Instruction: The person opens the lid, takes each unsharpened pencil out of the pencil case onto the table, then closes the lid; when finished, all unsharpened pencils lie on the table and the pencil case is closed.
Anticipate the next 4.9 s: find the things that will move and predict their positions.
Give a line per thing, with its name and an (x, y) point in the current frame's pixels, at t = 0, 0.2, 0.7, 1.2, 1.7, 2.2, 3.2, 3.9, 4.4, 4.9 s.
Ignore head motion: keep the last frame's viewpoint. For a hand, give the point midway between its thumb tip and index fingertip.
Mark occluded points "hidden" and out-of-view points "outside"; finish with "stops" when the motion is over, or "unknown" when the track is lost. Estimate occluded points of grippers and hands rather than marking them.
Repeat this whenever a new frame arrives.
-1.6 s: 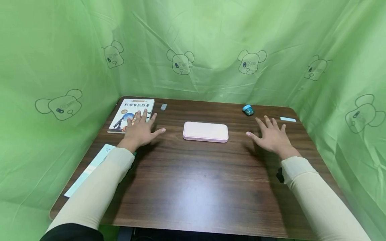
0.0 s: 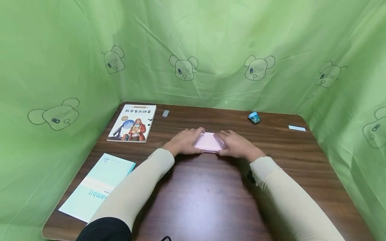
purple pencil: hidden hidden hidden hidden hidden hidden (212, 141) (227, 124) (247, 132) (247, 133)
left hand: (203, 143) (203, 144) (201, 136) (193, 135) (193, 136) (191, 137) (190, 143) stops
right hand: (216, 144) (216, 145) (218, 139) (231, 121) (233, 122) (225, 139) (222, 145) (240, 133) (257, 139) (257, 141)

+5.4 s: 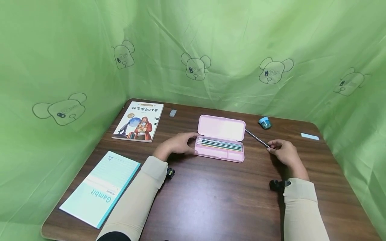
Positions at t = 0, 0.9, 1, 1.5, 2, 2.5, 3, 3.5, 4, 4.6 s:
light blue pencil: hidden hidden hidden (219, 145) (220, 145) (239, 133) (263, 136) (263, 140) stops
right hand: (268, 147) (233, 147) (232, 147) (233, 149) (234, 150) (251, 139) (277, 145) (276, 148) (260, 140) (232, 149)

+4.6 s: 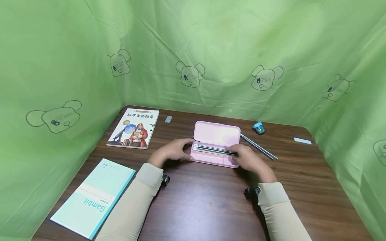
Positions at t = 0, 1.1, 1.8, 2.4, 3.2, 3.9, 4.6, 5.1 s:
yellow pencil: (216, 153) (225, 144) (260, 144) (260, 145) stops
right hand: (227, 153) (240, 148) (275, 152) (274, 153) (228, 153) (229, 156) (228, 157) (232, 153)

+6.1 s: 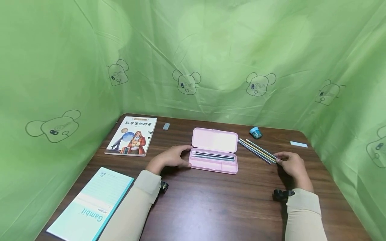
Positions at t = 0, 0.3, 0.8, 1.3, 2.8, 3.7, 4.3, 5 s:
gray-green pencil: hidden hidden hidden (215, 157) (246, 134) (257, 151) (257, 151) (261, 153)
right hand: (277, 159) (277, 159) (275, 155) (227, 158) (257, 143) (257, 155) (256, 155) (223, 162)

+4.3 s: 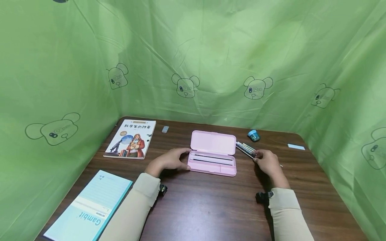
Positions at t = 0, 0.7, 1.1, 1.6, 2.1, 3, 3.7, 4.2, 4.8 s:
lavender pencil: (213, 162) (213, 161) (213, 161) (218, 154) (255, 141) (264, 155) (265, 156) (268, 157) (268, 157)
right hand: (254, 157) (222, 165) (222, 166) (229, 158) (266, 150) (278, 161) (272, 156) (221, 162) (220, 165)

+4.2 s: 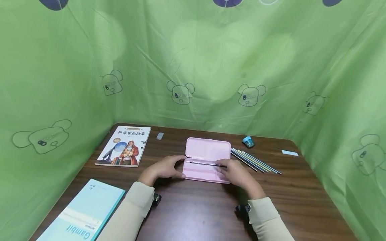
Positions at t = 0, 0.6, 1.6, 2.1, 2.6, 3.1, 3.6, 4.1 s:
pink pencil: (208, 164) (207, 168) (238, 146) (249, 157) (249, 159) stops
right hand: (216, 168) (216, 172) (246, 153) (252, 160) (252, 163) (253, 163) (232, 161) (217, 174)

